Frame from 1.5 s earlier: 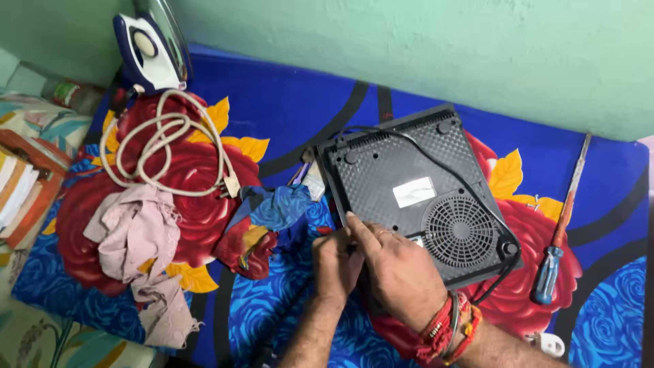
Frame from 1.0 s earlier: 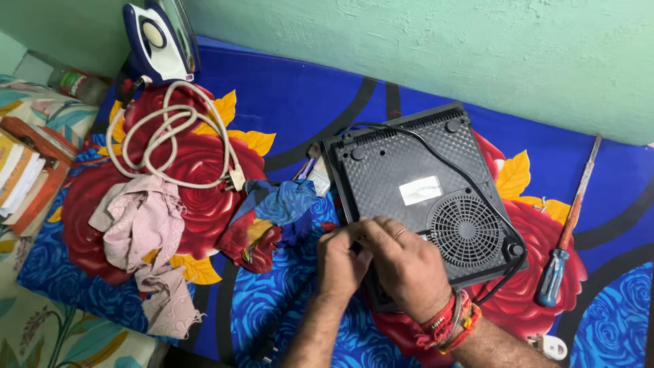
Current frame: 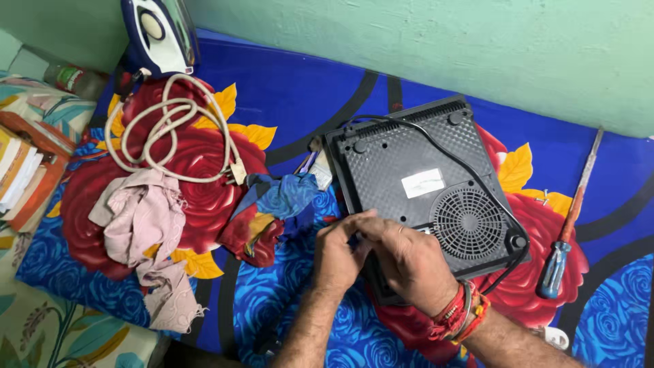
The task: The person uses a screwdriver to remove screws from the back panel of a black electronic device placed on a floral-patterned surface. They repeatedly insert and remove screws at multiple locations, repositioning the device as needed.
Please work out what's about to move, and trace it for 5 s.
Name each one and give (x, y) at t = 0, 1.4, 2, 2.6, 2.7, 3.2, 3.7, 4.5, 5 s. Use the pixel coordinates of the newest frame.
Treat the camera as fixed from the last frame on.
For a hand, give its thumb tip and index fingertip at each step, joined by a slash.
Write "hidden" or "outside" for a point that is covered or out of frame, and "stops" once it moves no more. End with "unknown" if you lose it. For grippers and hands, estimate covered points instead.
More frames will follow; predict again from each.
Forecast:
black induction cooktop: (425, 196) (425, 196) (425, 196) (425, 196) (425, 196) (419, 189) (412, 178) (412, 178) (407, 186)
small clear tester screwdriver: (357, 238) (366, 229) (376, 221) (370, 216) (411, 220) (417, 233) (406, 245) (391, 236) (384, 224)
left hand: (373, 236)/(371, 216) (373, 227)/(367, 224) (364, 219)/(364, 216) (379, 238)/(364, 211) (377, 240)/(357, 208) (384, 248)/(357, 221) (388, 245)/(361, 220) (382, 250)/(356, 225) (383, 243)/(359, 222)
right hand: (376, 247)/(362, 224) (378, 233)/(383, 220) (367, 227)/(380, 209) (395, 234)/(384, 203) (418, 228)/(418, 198) (425, 241)/(433, 224) (403, 252)/(410, 238) (385, 238)/(394, 220) (381, 229)/(386, 221)

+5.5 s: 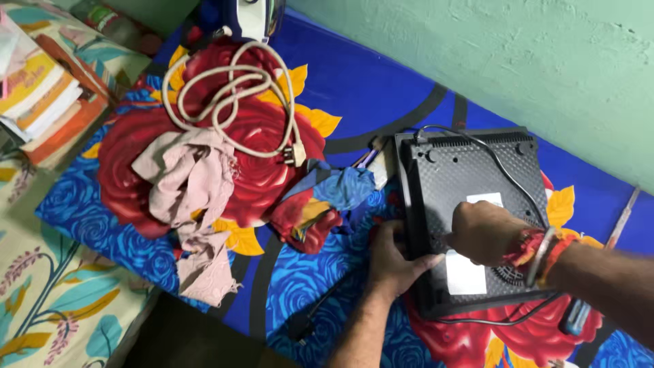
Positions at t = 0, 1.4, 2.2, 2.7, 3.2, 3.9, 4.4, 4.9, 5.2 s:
black induction cooktop: (474, 221) (478, 219) (466, 215) (467, 219) (468, 219) (472, 227) (476, 224) (476, 226) (487, 225)
left hand: (438, 256)/(407, 224) (443, 246)/(409, 219) (439, 243)/(406, 218) (440, 242)/(409, 220) (440, 241)/(406, 215) (440, 248)/(415, 223) (442, 249)/(407, 220) (441, 249)/(408, 218) (431, 246)/(408, 220)
right hand: (443, 238)/(469, 238) (440, 221)/(443, 218) (455, 232)/(451, 228) (458, 229)/(452, 224) (432, 223)/(451, 226) (440, 236)/(440, 222) (431, 232)/(455, 211) (453, 239)/(457, 237) (438, 210)/(443, 208)

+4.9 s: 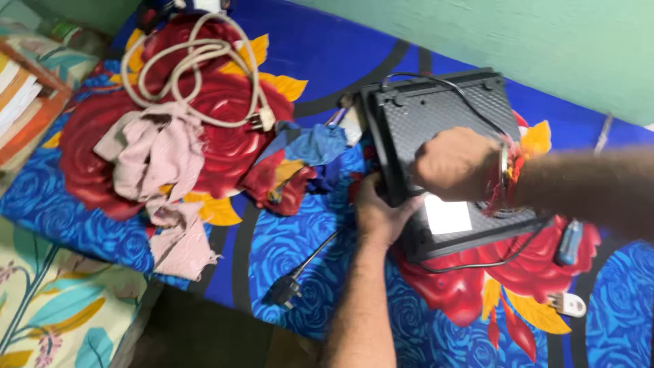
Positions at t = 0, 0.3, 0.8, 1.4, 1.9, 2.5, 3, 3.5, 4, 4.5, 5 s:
black induction cooktop: (453, 166) (462, 164) (466, 159) (463, 161) (459, 167) (453, 161) (449, 157) (449, 157) stops
small clear tester screwdriver: hidden (430, 160) (433, 163) (438, 166) (441, 174) (445, 183) (431, 217) (412, 212) (424, 183) (422, 172) (413, 177)
left hand: (423, 198)/(389, 175) (415, 197)/(389, 177) (416, 202)/(387, 178) (412, 204)/(381, 176) (413, 215)/(384, 183) (407, 212)/(375, 183) (406, 209)/(371, 181) (404, 214)/(372, 184) (411, 207)/(381, 182) stops
right hand: (432, 182)/(436, 179) (411, 149)/(416, 148) (435, 127)/(424, 169) (426, 147)/(423, 159) (424, 141)/(435, 182) (469, 177)/(467, 162) (436, 232)/(438, 219) (414, 224)/(418, 208) (427, 193)/(430, 172) (423, 190)/(424, 167) (410, 180)/(428, 178)

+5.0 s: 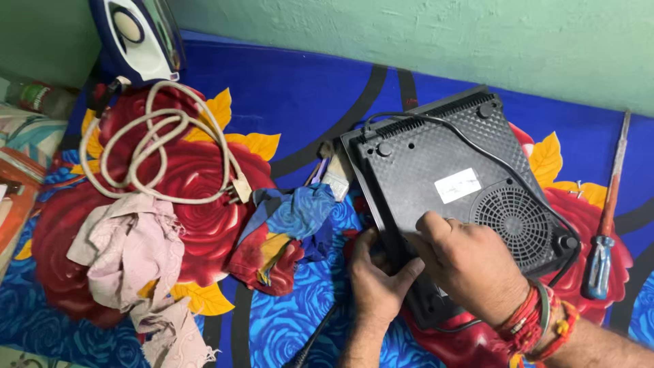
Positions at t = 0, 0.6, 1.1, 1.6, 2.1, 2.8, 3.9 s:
left hand: (422, 262)/(385, 229) (421, 261)/(387, 229) (420, 261)/(385, 229) (420, 259)/(384, 227) (420, 260)/(385, 225) (421, 261)/(383, 226) (348, 219)/(331, 192)
right hand: (411, 244)/(432, 240) (430, 260)/(419, 247) (433, 257)/(436, 242) (408, 238)/(426, 229) (422, 250)/(418, 240) (429, 262)/(412, 236) (428, 255)/(430, 232)

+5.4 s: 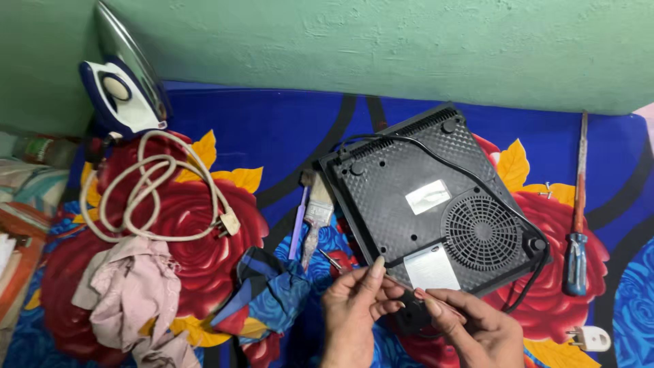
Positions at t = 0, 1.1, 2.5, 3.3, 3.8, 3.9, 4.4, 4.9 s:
small reddish screwdriver: (421, 294) (424, 254) (380, 246) hidden hidden hidden hidden hidden
left hand: (378, 268)/(386, 276) (389, 272)/(359, 250) (396, 266)/(362, 242) (421, 265)/(362, 247) (420, 262)/(362, 244) (418, 262)/(359, 245) (420, 261)/(364, 244) (400, 248)/(362, 243)
right hand: (437, 312)/(432, 295) (417, 256)/(421, 247) (381, 247)/(375, 244) (396, 248)/(388, 245) (392, 232)/(402, 231) (389, 235)/(393, 232) (404, 243)/(385, 241) (382, 255)/(380, 250)

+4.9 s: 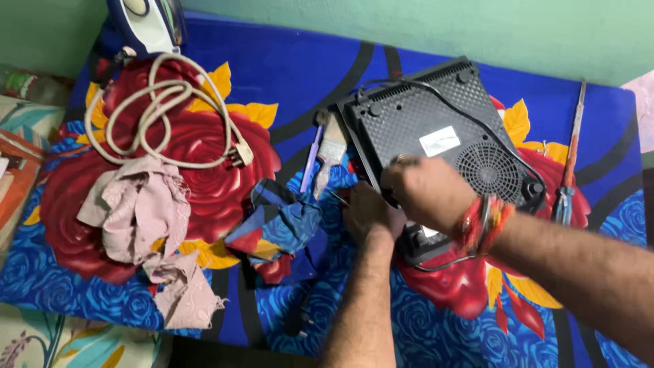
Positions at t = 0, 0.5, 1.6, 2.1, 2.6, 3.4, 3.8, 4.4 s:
black induction cooktop: (439, 158) (442, 159) (457, 165) stops
small reddish screwdriver: hidden (393, 183) (382, 194) (379, 194) (397, 197) (389, 182) (371, 197) (386, 190)
left hand: (406, 197)/(370, 191) (408, 215)/(366, 189) (384, 192)/(381, 193) (383, 191)/(383, 186) (387, 192)/(381, 194) (380, 185)/(376, 185) (376, 194)/(375, 195) (384, 188)/(381, 191)
right hand: (395, 193)/(394, 188) (391, 187)/(397, 179) (389, 191)/(399, 181) (393, 198)/(381, 180) (387, 194)/(397, 182) (385, 186)/(389, 165) (382, 190)/(382, 174) (392, 191)/(383, 174)

